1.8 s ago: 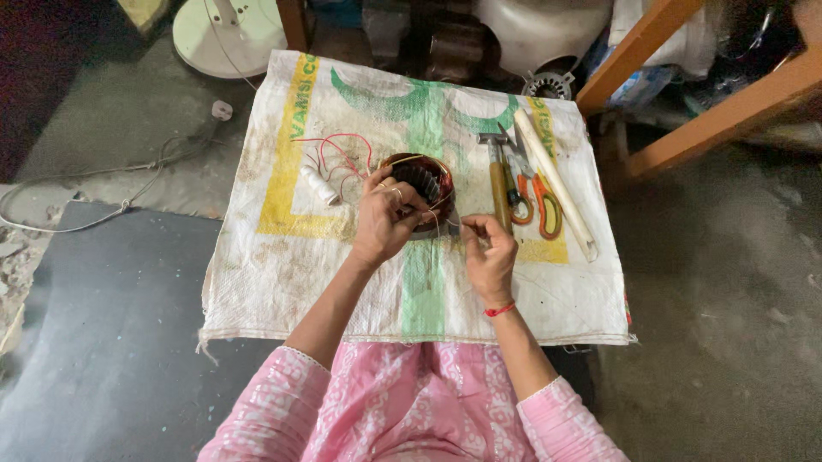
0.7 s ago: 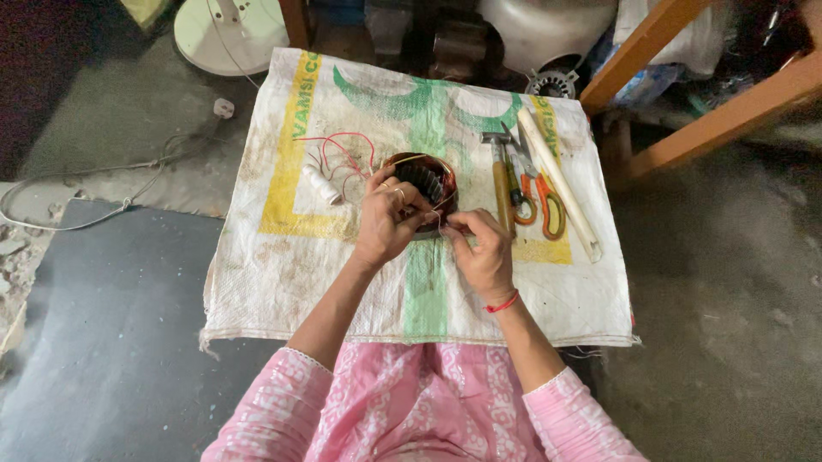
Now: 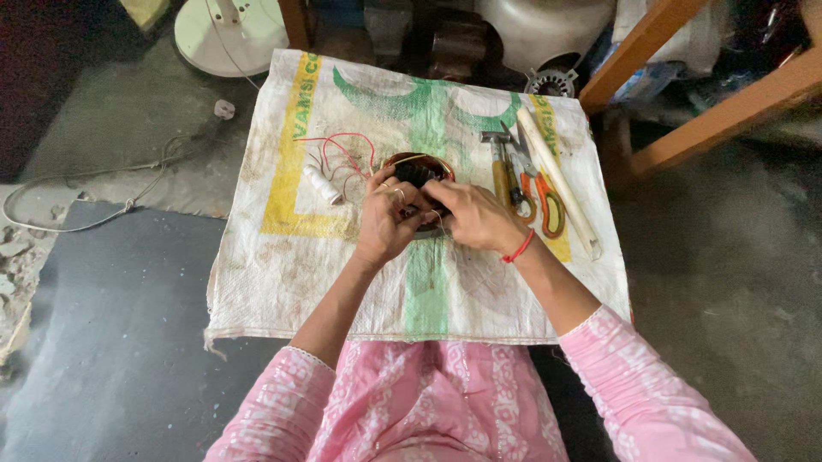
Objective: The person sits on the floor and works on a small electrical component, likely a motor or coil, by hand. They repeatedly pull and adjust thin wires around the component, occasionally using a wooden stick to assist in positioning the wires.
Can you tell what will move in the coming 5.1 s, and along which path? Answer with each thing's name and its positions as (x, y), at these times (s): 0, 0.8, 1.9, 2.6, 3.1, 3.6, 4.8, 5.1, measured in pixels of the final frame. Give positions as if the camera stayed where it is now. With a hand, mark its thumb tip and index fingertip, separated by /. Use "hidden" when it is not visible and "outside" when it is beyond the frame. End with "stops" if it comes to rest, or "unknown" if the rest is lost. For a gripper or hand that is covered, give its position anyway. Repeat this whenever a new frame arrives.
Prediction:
white binding thread: (437, 218) (442, 222) (434, 213) (463, 222) (463, 230) (501, 228) (443, 206) (443, 205)
right hand: (448, 217)/(431, 195) (435, 216)/(429, 219) (421, 157)/(425, 150) (535, 251)/(539, 230) (605, 315)/(603, 318) (559, 118)/(559, 120) (449, 229)/(451, 213) (451, 214)/(460, 204)

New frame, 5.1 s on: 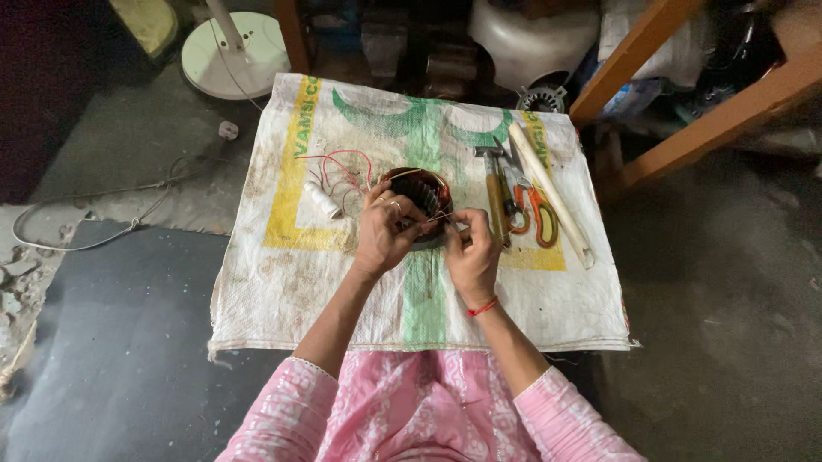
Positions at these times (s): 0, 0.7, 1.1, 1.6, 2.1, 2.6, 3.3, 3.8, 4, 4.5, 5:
white binding thread: (441, 218) (436, 220) (429, 214) (440, 212) (491, 243) (457, 242) (453, 231) (495, 233) (588, 238) (446, 233) (444, 236)
right hand: (448, 226)/(456, 216) (445, 214)/(445, 212) (430, 193)/(423, 195) (469, 190)/(469, 197) (651, 309)/(668, 310) (489, 277)/(489, 269) (471, 247)/(473, 246) (590, 248)/(581, 251) (748, 280)/(736, 277) (507, 209)/(516, 185) (449, 247)/(450, 247)

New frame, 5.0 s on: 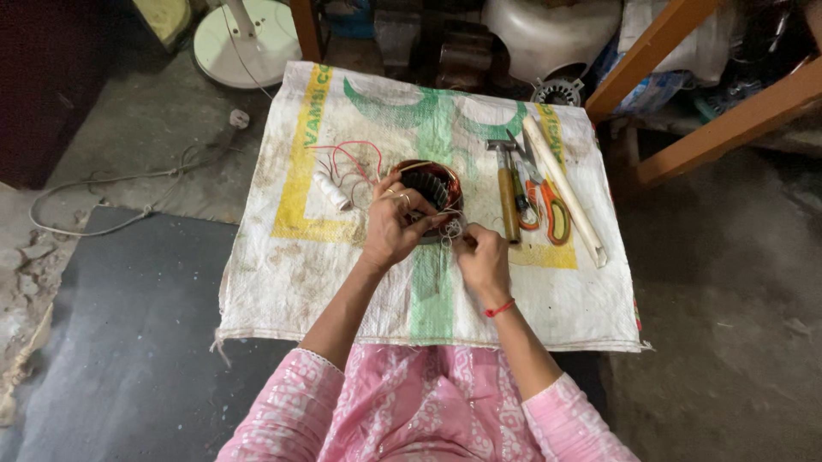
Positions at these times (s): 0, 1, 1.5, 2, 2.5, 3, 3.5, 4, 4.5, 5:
white binding thread: (453, 230) (469, 240) (462, 235) (506, 246) (578, 259) (467, 233) (459, 223) (611, 214) (459, 221) (489, 147)
right hand: (458, 241)/(459, 241) (597, 322)/(592, 314) (477, 254)/(484, 240) (585, 281)/(583, 281) (770, 303)/(762, 316) (624, 270)/(656, 229) (485, 237)/(481, 236) (796, 230)/(781, 229) (498, 171)/(494, 178) (523, 19)/(517, 31)

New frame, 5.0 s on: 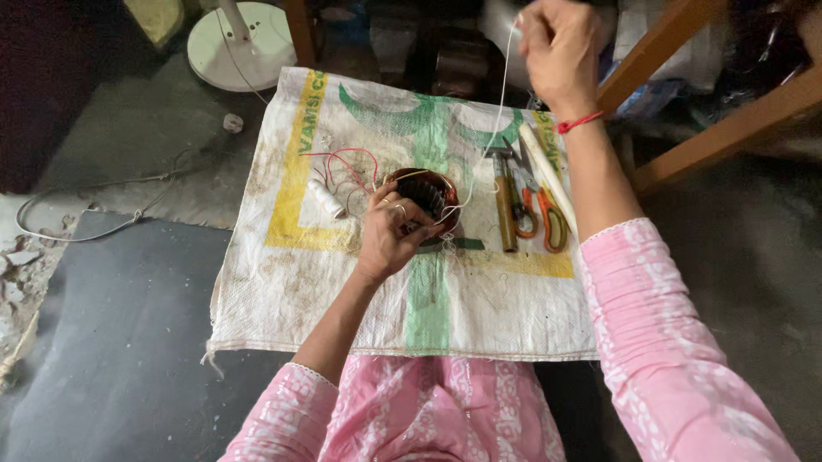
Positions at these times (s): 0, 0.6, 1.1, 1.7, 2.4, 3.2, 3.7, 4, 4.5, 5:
white binding thread: (485, 154) (447, 225) (445, 223) (504, 208) (451, 228) (464, 220) (456, 229) (457, 231) (449, 222) (453, 222)
right hand: (519, 27)/(513, 39) (462, 228)/(462, 200) (455, 220)/(459, 216) (580, 198)/(580, 207) (493, 216)/(494, 195) (524, 195)/(508, 203) (509, 200)/(514, 188) (495, 210)/(512, 200) (458, 233)/(460, 242) (466, 183)/(459, 201)

